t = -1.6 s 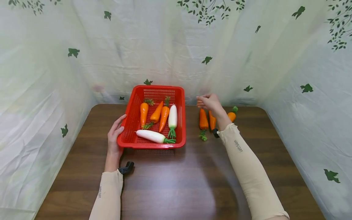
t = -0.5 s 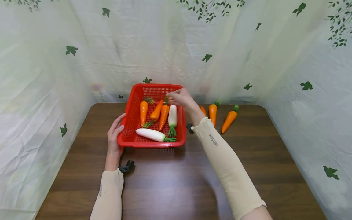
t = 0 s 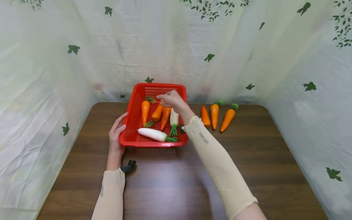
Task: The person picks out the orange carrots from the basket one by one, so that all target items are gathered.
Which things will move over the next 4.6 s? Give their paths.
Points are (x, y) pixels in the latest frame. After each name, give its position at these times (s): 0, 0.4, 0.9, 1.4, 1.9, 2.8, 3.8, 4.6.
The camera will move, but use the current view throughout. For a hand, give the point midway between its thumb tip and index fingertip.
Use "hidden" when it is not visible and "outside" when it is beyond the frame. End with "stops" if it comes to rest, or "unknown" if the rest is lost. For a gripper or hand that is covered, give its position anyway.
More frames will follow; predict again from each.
orange toy carrot: (145, 112) (145, 112) (145, 112) (145, 112) (144, 112) (141, 111) (144, 98) (158, 94)
right hand: (153, 98) (148, 102) (144, 105) (144, 105) (141, 108) (133, 116) (138, 105) (153, 101)

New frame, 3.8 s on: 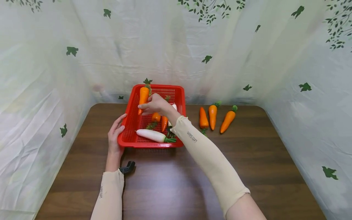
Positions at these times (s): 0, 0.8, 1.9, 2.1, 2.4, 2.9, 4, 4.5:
orange toy carrot: (143, 99) (156, 95) (193, 103) (199, 105) (207, 109) (226, 112) (234, 120) (230, 118)
right hand: (137, 106) (152, 102) (188, 109) (194, 111) (202, 113) (220, 117) (227, 124) (225, 123)

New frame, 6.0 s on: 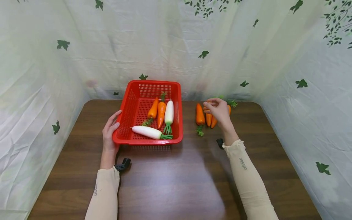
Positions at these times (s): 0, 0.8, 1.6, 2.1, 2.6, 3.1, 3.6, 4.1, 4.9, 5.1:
orange toy carrot: (153, 109) (153, 109) (153, 109) (153, 109) (150, 110) (148, 112) (147, 112) (147, 106) (145, 99) (146, 97)
right hand: (200, 102) (171, 101) (155, 102) (150, 100) (146, 104) (144, 107) (145, 105) (140, 107) stops

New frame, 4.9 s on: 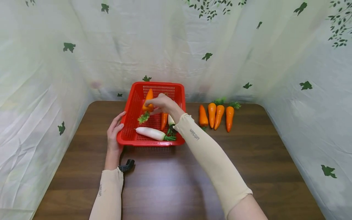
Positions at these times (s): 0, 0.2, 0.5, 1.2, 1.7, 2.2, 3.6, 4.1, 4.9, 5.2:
orange toy carrot: (149, 101) (150, 99) (152, 97) (176, 97) (193, 101) (205, 106) (240, 116) (237, 118) stops
right hand: (142, 105) (143, 106) (145, 103) (171, 101) (188, 105) (201, 110) (235, 120) (233, 122) (238, 116) (235, 112)

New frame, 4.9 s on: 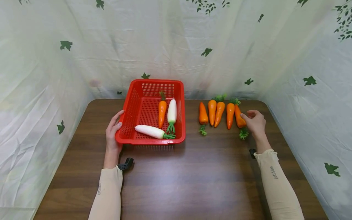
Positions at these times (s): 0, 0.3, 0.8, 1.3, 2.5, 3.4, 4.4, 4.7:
right hand: (239, 113) (235, 110) (221, 105) (207, 102) (175, 94) (158, 96) (153, 99) (152, 101)

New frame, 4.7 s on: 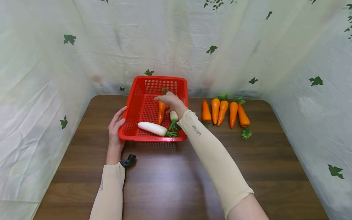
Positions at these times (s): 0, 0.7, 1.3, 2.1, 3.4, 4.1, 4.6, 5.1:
orange toy carrot: (162, 111) (157, 110) (156, 110) (154, 103) (170, 98) (187, 100) (201, 103) (215, 106)
right hand: (155, 98) (153, 103) (153, 107) (150, 102) (166, 94) (183, 96) (197, 99) (211, 102)

